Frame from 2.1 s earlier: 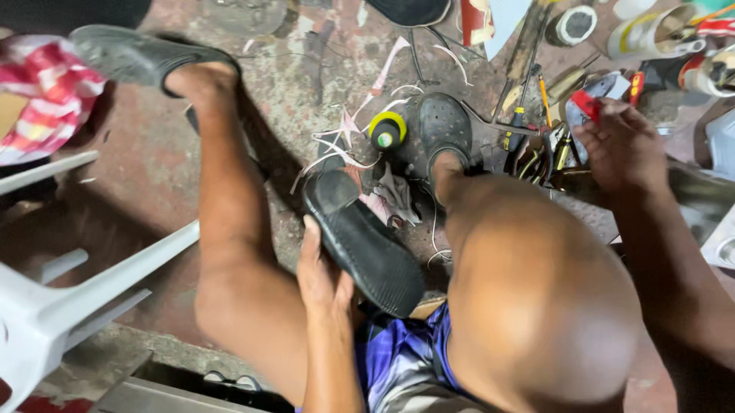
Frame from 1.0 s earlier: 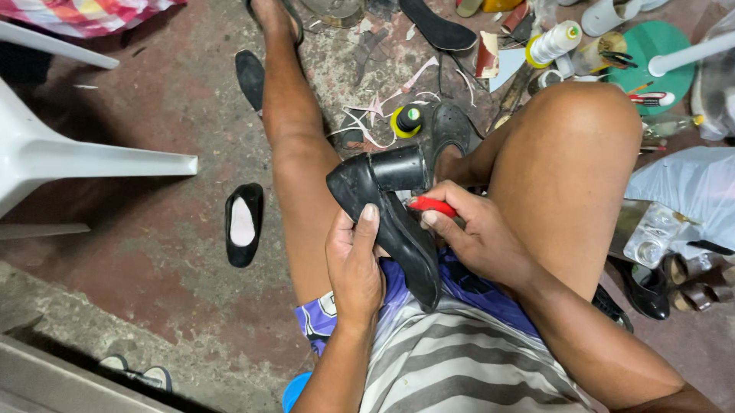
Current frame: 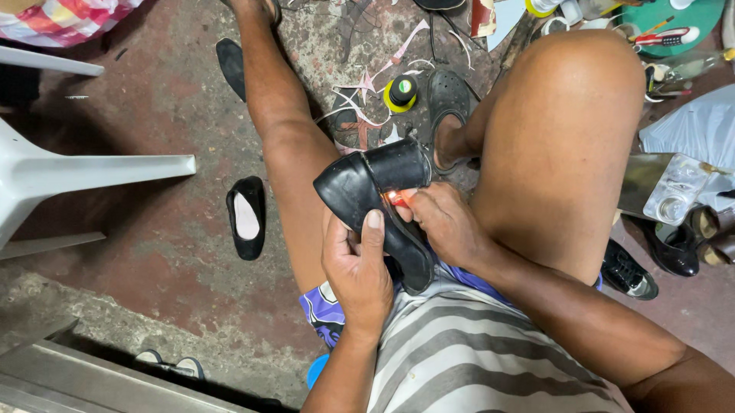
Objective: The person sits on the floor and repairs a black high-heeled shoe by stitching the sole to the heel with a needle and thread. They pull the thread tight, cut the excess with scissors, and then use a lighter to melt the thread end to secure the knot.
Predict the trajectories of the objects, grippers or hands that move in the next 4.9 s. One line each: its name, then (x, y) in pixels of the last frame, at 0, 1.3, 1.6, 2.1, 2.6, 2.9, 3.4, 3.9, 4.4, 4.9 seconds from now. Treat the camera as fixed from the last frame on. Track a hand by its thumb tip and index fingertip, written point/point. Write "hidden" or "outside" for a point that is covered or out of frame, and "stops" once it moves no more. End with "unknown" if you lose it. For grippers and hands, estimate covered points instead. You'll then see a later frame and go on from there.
black high-heeled shoe: (377, 206) (373, 204) (384, 233) (390, 239) (376, 222) (394, 195) (430, 241) (387, 219) (366, 181) (375, 187)
red lighter: (397, 198) (395, 204) (419, 191) (419, 188) (449, 168) (454, 132) (454, 146) (454, 156) (407, 197) (411, 203)
left hand: (376, 215)/(377, 200) (361, 214)/(362, 193) (325, 195)/(353, 182) (331, 198)/(363, 187) (330, 210)/(344, 187) (415, 235)/(394, 233) (419, 220)/(396, 169) (371, 196)/(357, 184) (378, 208)/(348, 185) (380, 216)/(357, 193)
right hand: (404, 211)/(410, 212) (407, 200)/(406, 215) (429, 193)/(422, 203) (398, 189)/(419, 199) (454, 152)/(436, 177) (447, 160)/(425, 148) (469, 130)/(433, 149) (472, 129)/(443, 157) (403, 162)/(400, 205) (409, 170)/(397, 194)

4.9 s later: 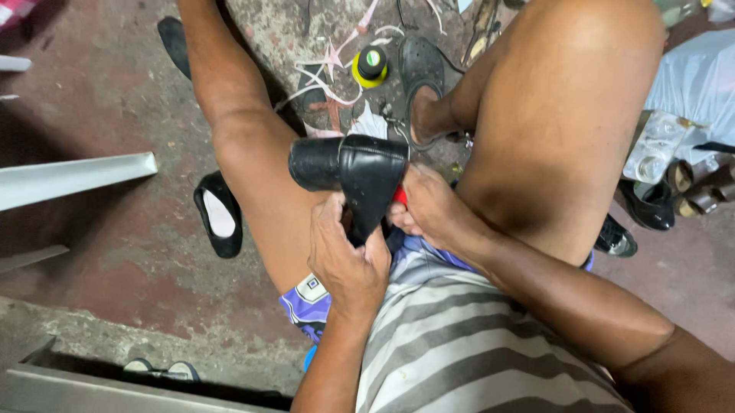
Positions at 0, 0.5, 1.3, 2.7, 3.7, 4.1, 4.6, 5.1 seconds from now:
black high-heeled shoe: (362, 184) (358, 182) (404, 196) (342, 257) (334, 245) (341, 236) (328, 258) (322, 237)
red lighter: (401, 196) (408, 222) (484, 131) (399, 143) (432, 166) (434, 164) (421, 178) (429, 172)
left hand: (369, 214)/(344, 193) (363, 216)/(339, 188) (380, 254)/(330, 191) (396, 206)/(393, 183) (409, 200)/(403, 182) (403, 204)/(400, 192) (369, 179)/(384, 198) (374, 169)/(385, 188)
right hand: (396, 161)/(386, 188) (403, 202)/(406, 241) (435, 201)/(458, 142) (419, 177)/(408, 146) (424, 206)/(437, 183) (423, 208)/(427, 187) (406, 215)/(415, 188) (409, 218)/(420, 194)

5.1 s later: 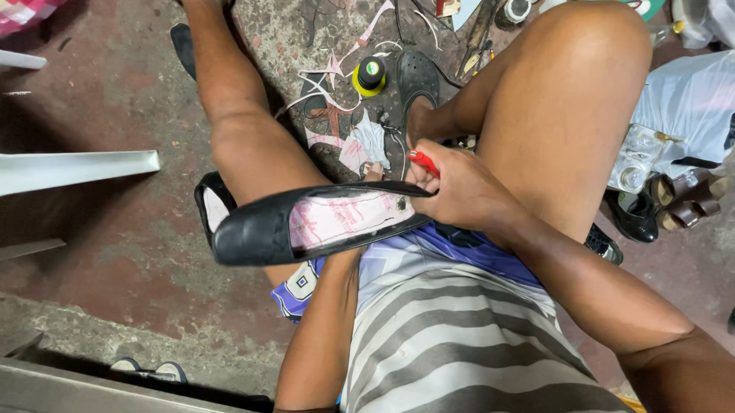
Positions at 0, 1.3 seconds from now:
black high-heeled shoe: (322, 224) (345, 215)
red lighter: (425, 163) (403, 196)
left hand: (372, 165)/(383, 184) (369, 202)/(395, 196)
right hand: (406, 206)/(416, 184) (378, 254)/(384, 192)

